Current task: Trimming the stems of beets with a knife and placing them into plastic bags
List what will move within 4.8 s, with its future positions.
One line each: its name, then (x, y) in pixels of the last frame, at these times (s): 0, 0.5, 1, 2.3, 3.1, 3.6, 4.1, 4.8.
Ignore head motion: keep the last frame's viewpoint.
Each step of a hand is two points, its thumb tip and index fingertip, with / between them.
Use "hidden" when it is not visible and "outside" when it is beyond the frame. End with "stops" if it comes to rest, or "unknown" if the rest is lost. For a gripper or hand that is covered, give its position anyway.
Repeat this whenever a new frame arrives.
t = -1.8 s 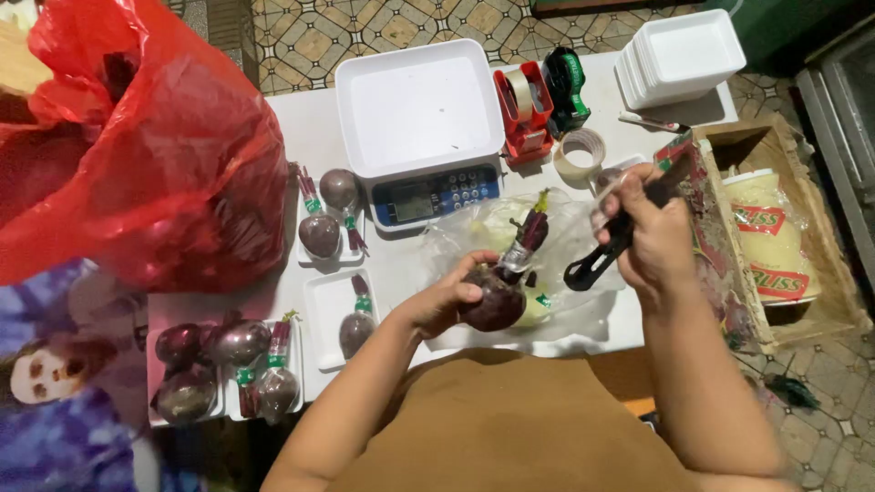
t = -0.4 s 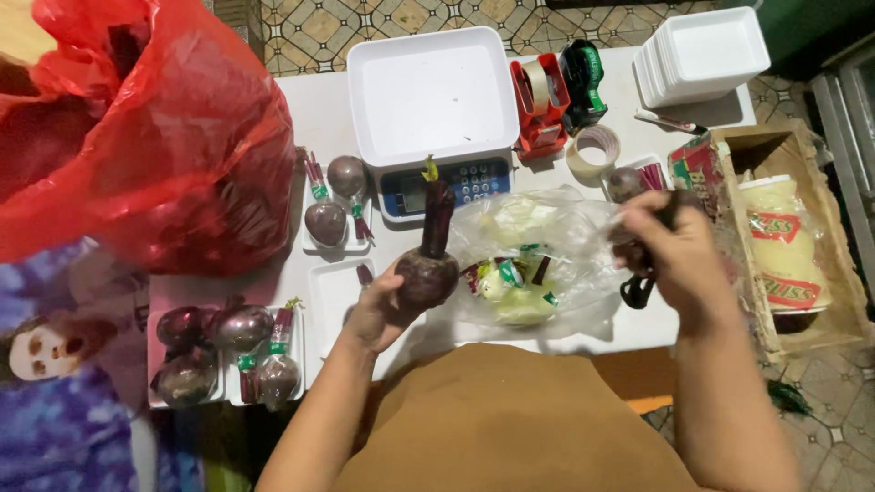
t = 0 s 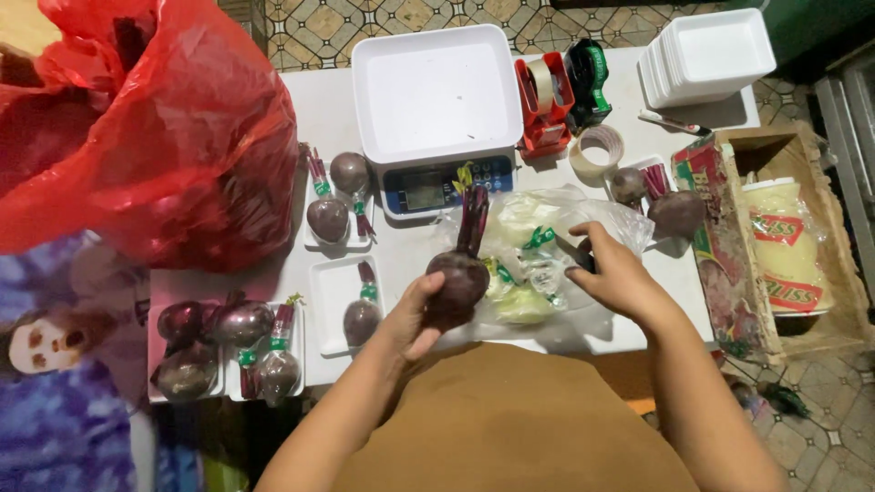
large beet with red stems: (458, 277) (475, 285) (477, 298) (487, 295) (486, 297) (477, 294) (488, 300) (489, 293)
black utility knife: (581, 256) (554, 272) (535, 287) (531, 292) (552, 274) (562, 287) (539, 301) (540, 299)
left hand: (443, 273)/(458, 265) (466, 280)/(476, 267) (449, 276)/(500, 287) (476, 313)/(499, 273) (480, 288)/(488, 284) (491, 297)/(482, 281) (496, 299)/(494, 288) (507, 322)/(487, 267)
right hand: (575, 274)/(575, 232) (538, 284)/(539, 246) (530, 296)/(516, 270) (533, 297)/(516, 275) (541, 277)/(538, 257) (556, 290)/(553, 280) (536, 302)/(522, 284) (533, 297)/(522, 282)

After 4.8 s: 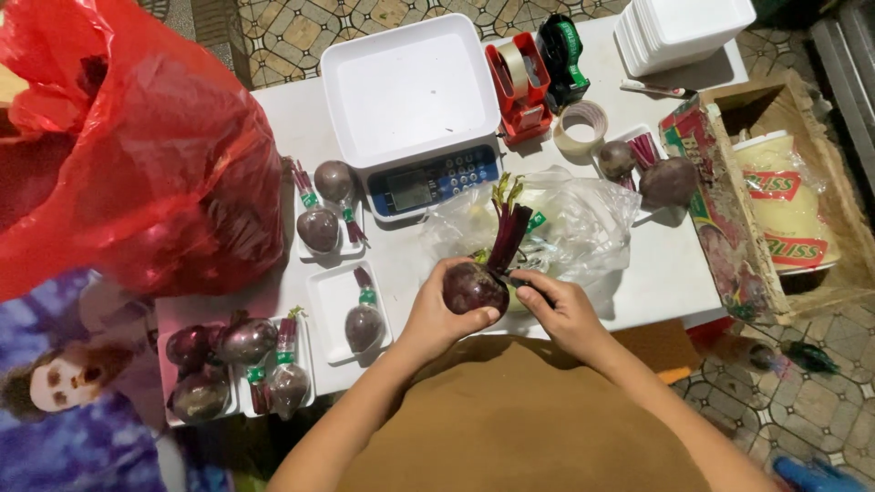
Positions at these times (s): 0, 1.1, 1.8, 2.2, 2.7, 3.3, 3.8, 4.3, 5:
black utility knife: (530, 287) (522, 277) (530, 283) (518, 290) (559, 271) (536, 289) stops
left hand: (497, 315)/(474, 261) (498, 306)/(468, 266) (496, 326)/(469, 264) (490, 322)/(474, 261) (495, 314)/(462, 267) (450, 262)/(494, 283) (451, 255)/(500, 284) (455, 257)/(499, 291) (458, 265)/(491, 294)
right hand: (522, 286)/(511, 272) (520, 290)/(518, 270) (539, 293)/(532, 277) (532, 297)/(528, 294) (561, 275)/(557, 266) (535, 298)/(529, 286) (530, 298)/(522, 280) (521, 293)/(509, 276) (521, 292)/(510, 274)

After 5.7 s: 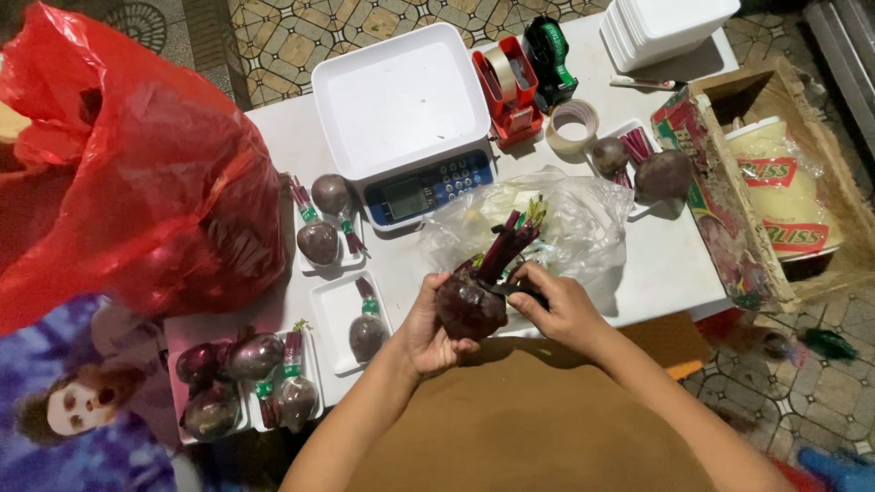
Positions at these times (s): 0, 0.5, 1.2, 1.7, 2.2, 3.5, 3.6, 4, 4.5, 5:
large beet with red stems: (472, 302) (474, 299) (484, 301) (485, 298) (481, 295) (467, 273) (467, 274) (475, 288) (473, 290) (475, 297)
black utility knife: (526, 291) (527, 290) (532, 290) (547, 285) (551, 275) (553, 305) (551, 306) (561, 290) (553, 285) (535, 293)
left hand: (448, 262)/(493, 291) (452, 265)/(497, 295) (460, 265)/(506, 292) (467, 268)/(493, 296) (475, 270)/(480, 285) (488, 285)/(452, 257) (489, 290)/(453, 258) (494, 318)/(463, 268) (491, 321)/(463, 269) (478, 331)/(470, 274)
right hand: (509, 296)/(512, 281) (512, 292)/(511, 281) (522, 294)/(523, 278) (547, 274)/(538, 275) (552, 268)/(542, 267) (556, 311)/(548, 300) (564, 317)/(557, 306) (567, 300)/(560, 284) (563, 309)/(558, 288) (552, 314)/(542, 293)

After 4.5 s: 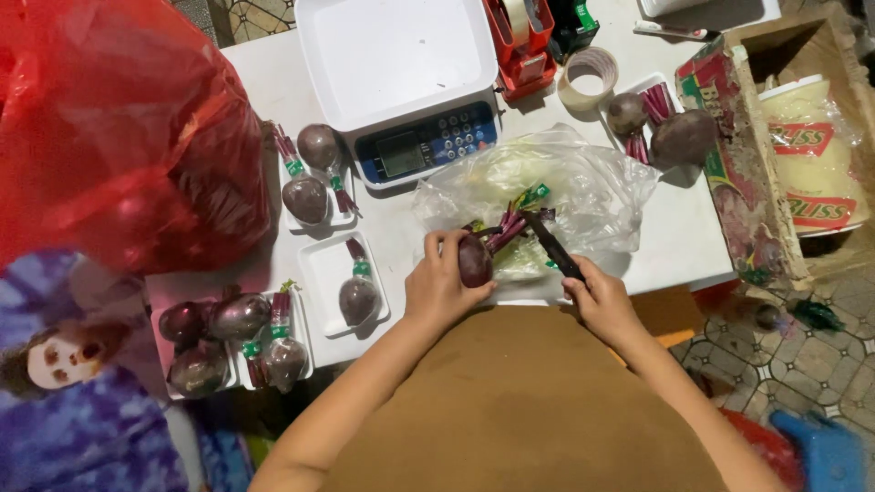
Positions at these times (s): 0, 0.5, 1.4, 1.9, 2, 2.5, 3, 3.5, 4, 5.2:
large beet with red stems: (474, 258) (475, 264) (470, 269) (459, 280) (452, 285) (467, 269) (475, 269) (480, 266) (482, 268) (468, 269)
black utility knife: (558, 254) (538, 262) (535, 243) (532, 228) (532, 226) (582, 234) (559, 258) (539, 262) (536, 260) (524, 253)
left hand: (492, 291)/(465, 235) (477, 300)/(472, 241) (468, 304)/(468, 246) (458, 319)/(458, 255) (459, 322)/(448, 258) (475, 298)/(458, 246) (488, 297)/(473, 252) (488, 293)/(477, 249) (489, 293)/(478, 250) (482, 292)/(467, 252)
right hand: (567, 280)/(562, 257) (555, 285)/(546, 263) (560, 253)/(546, 244) (557, 236)/(547, 234) (559, 231)/(549, 233) (593, 255)/(591, 237) (567, 276)/(570, 265) (545, 279)/(546, 263) (547, 282)/(550, 273) (539, 273)/(542, 276)

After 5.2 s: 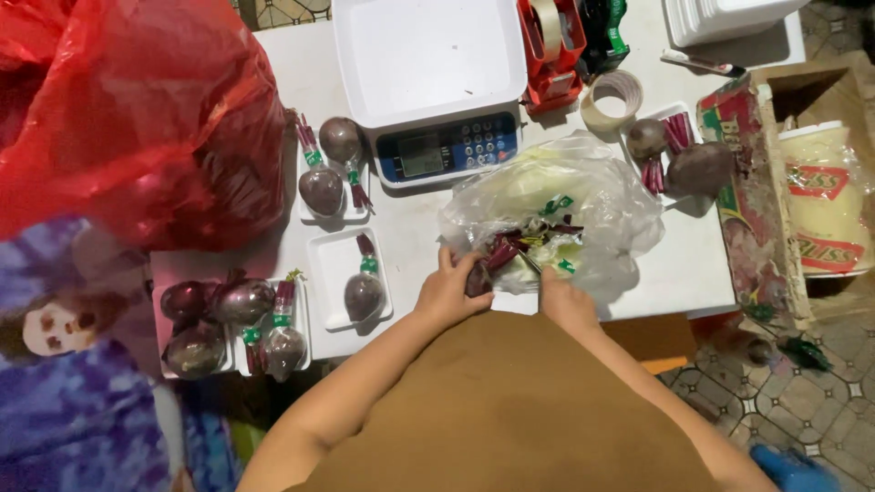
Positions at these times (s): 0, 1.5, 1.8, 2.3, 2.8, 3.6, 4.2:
large beet with red stems: (477, 276) (302, 289) (302, 291) (304, 295) (348, 297) stops
black utility knife: (533, 265) (562, 274) (570, 270) (569, 268) (567, 270) (562, 261) (570, 258)
wrapped beet with green tape: (364, 294) (364, 294) (364, 294) (364, 294) (381, 282) (462, 247) (471, 262)
left hand: (491, 300)/(479, 259) (339, 277)/(290, 266) (388, 315)/(340, 272) (383, 303)/(350, 289) (401, 292)/(366, 266) (473, 265)/(466, 221) (450, 241)/(487, 239)
right hand: (546, 287)/(549, 289) (563, 294)/(569, 296) (565, 292)/(571, 283) (566, 294)/(565, 282) (564, 282)/(554, 273) (565, 275)/(549, 279) (566, 287)/(552, 259)

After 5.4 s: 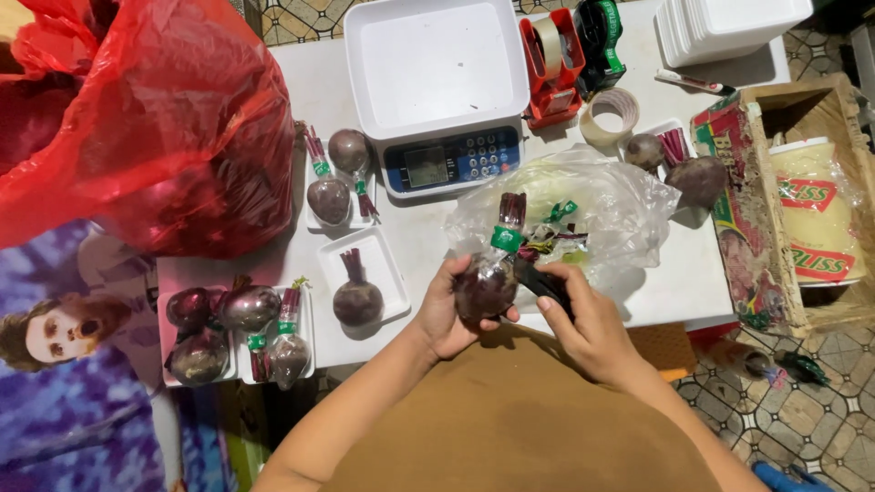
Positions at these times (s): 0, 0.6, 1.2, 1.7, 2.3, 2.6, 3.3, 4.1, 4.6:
black utility knife: (544, 284) (546, 285) (549, 281) (644, 242) (550, 281) (550, 282) (636, 242) (559, 255) (656, 198)
wrapped beet with green tape: (485, 286) (489, 286) (495, 287) (475, 296) (487, 284) (486, 284) (487, 292) (515, 299) (508, 290)
left hand: (466, 252)/(510, 269) (471, 258)/(510, 276) (480, 261)/(516, 276) (464, 264)/(499, 283) (466, 259)/(516, 278) (465, 258)/(515, 276) (466, 261)/(516, 281) (530, 294)/(523, 280) (526, 318)/(512, 265)
right hand: (544, 301)/(540, 268) (548, 298)/(544, 265) (551, 293)/(550, 262) (639, 248)/(650, 233) (549, 293)/(546, 268) (548, 293)/(545, 267) (627, 251)/(638, 221) (572, 262)/(551, 244) (627, 208)/(636, 195)

